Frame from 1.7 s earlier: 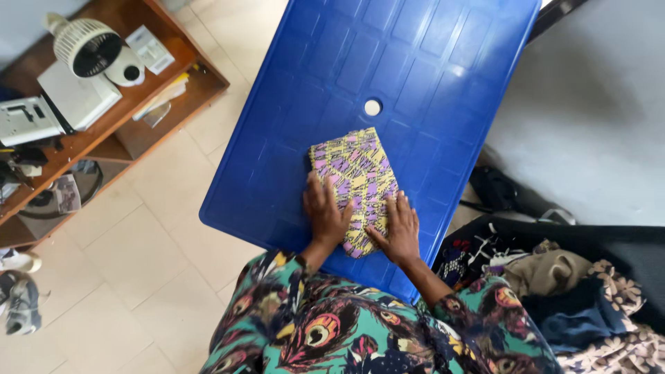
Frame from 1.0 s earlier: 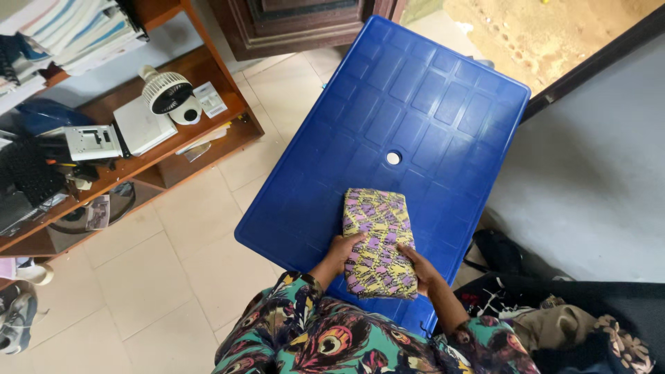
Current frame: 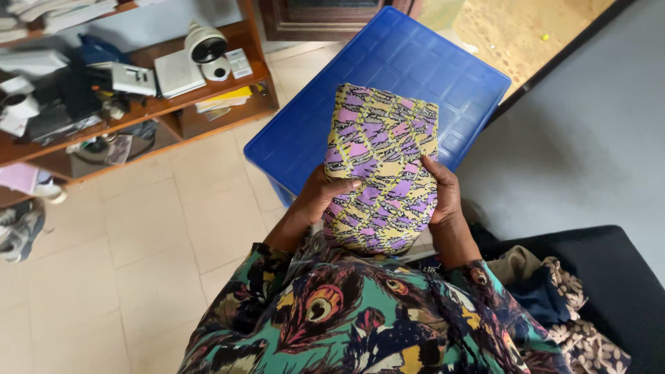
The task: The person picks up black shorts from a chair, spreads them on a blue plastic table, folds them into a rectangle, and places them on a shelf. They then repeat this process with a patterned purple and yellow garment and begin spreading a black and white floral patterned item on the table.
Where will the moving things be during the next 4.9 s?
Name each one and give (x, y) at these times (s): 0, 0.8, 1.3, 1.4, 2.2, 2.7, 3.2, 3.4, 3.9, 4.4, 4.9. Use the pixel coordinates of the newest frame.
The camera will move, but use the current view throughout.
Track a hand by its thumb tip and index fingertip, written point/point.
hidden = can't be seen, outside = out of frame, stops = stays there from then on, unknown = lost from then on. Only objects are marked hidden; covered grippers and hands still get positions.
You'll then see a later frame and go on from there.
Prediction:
folded purple and yellow patterned garment: (381, 168) (208, 169) (87, 151) (75, 144) (25, 33) outside outside outside outside outside outside
left hand: (357, 185)/(362, 167) (155, 180)/(166, 156) (19, 164)/(47, 142) (3, 159)/(35, 138) outside outside outside outside outside outside outside
right hand: (426, 160)/(404, 148) (245, 138)/(227, 133) (121, 115)/(105, 114) (110, 108)/(95, 107) outside outside outside outside outside outside outside

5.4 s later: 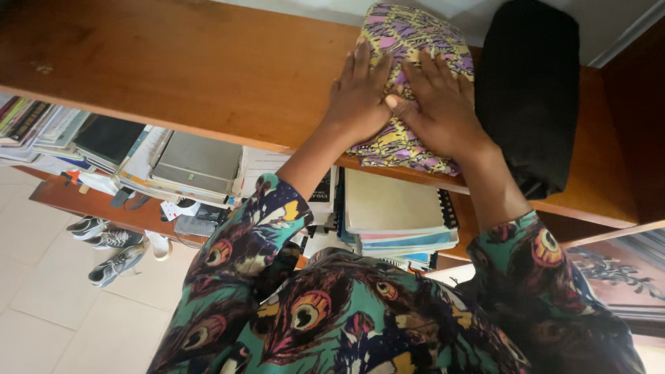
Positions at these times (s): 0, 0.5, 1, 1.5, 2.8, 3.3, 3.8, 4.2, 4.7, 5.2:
left hand: (399, 91)/(389, 50) (400, 88)/(383, 53) (411, 127)/(396, 81) (408, 349)/(437, 298) outside outside outside outside outside unknown
right hand: (392, 102)/(408, 61) (395, 103)/(409, 64) (426, 153)/(447, 114) (412, 326)/(437, 287) outside outside outside outside outside unknown

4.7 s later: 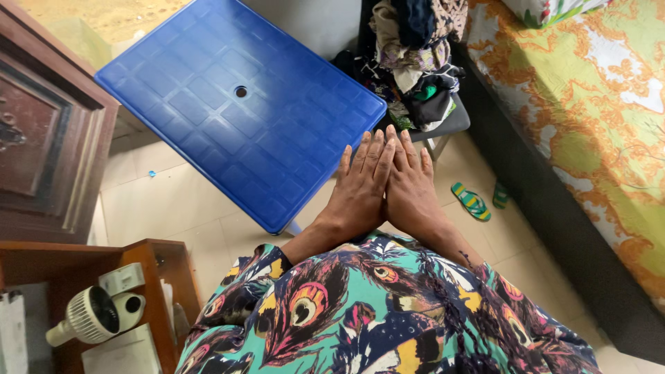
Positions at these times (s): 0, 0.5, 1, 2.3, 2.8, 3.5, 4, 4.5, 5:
left hand: (387, 190)/(387, 140) (443, 171)/(451, 114) (454, 133)/(470, 75) (488, 12)/outside outside outside outside outside outside
right hand: (383, 185)/(382, 138) (436, 163)/(446, 115) (448, 126)/(462, 76) (481, 7)/outside outside outside outside outside outside

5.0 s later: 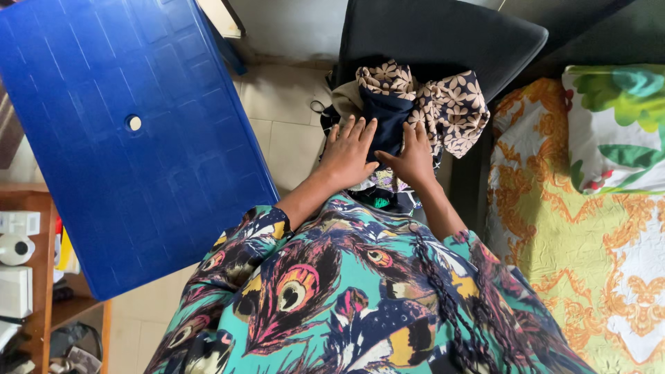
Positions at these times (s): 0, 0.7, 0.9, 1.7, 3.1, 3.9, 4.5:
dark navy and cream floral garment: (419, 108) (416, 112) (417, 111) (429, 108) (297, 87) (218, 144) (240, 163)
left hand: (375, 164)/(372, 118) (367, 166)/(360, 121) (366, 166)/(359, 120) (366, 167)/(356, 120) (165, 162)/(173, 151) (27, 231)/(45, 204) (102, 227)/(119, 216)
right hand: (377, 156)/(409, 121) (388, 135)/(418, 94) (398, 127)/(415, 103) (448, 107)/(458, 90) (291, 105)/(268, 87) (236, 159)/(239, 153) (227, 163)/(241, 147)

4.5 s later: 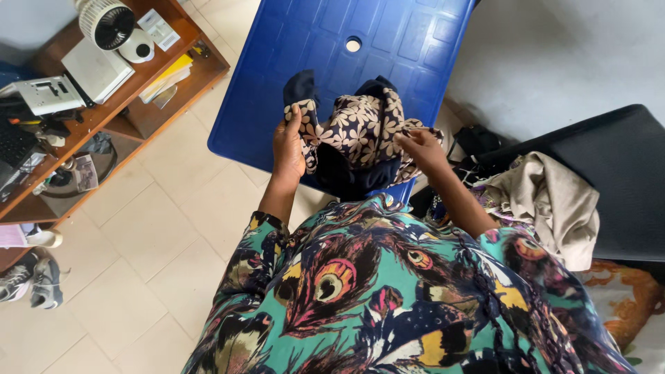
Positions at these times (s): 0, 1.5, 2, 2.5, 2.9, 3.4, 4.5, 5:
dark navy and cream floral garment: (356, 137) (329, 142) (345, 128) (328, 110) (344, 102) (383, 85) (347, 110) (313, 122)
left hand: (295, 107)/(305, 109) (284, 141)/(295, 141) (329, 104)/(348, 102) (285, 62)/(301, 55) (272, 86)/(285, 76) (328, 177)/(338, 165) (296, 169)/(301, 162) (210, 141)/(217, 137)
right hand: (399, 137)/(411, 133) (415, 137)/(418, 127) (352, 177)/(361, 152) (431, 158)/(426, 139) (547, 58)/(554, 70) (383, 28)/(396, 2) (393, 132)/(389, 136) (376, 70)/(373, 68)

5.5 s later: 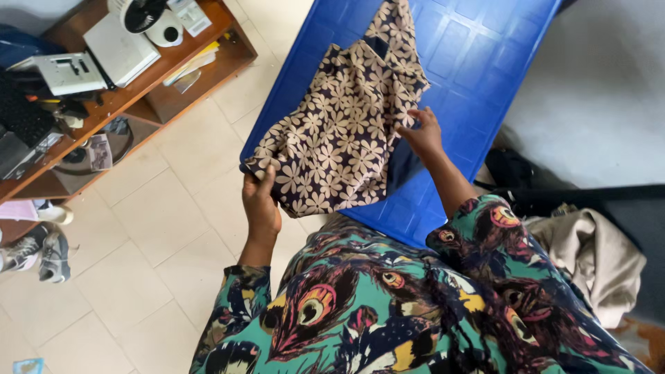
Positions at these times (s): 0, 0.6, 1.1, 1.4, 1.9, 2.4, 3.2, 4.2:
dark navy and cream floral garment: (343, 130) (340, 126) (341, 129) (359, 126) (391, 62) (439, 111) (452, 141) (515, 132)
left hand: (270, 168)/(266, 156) (281, 176)/(263, 158) (279, 176)/(277, 168) (244, 147)/(250, 144) outside (232, 0)/outside (160, 44)/(146, 21) (552, 32)/outside
right hand: (398, 125)/(410, 114) (396, 164)/(408, 170) (375, 122)/(375, 122) (476, 72)/(459, 68) outside/(643, 49) outside outside (613, 111)/(617, 22)

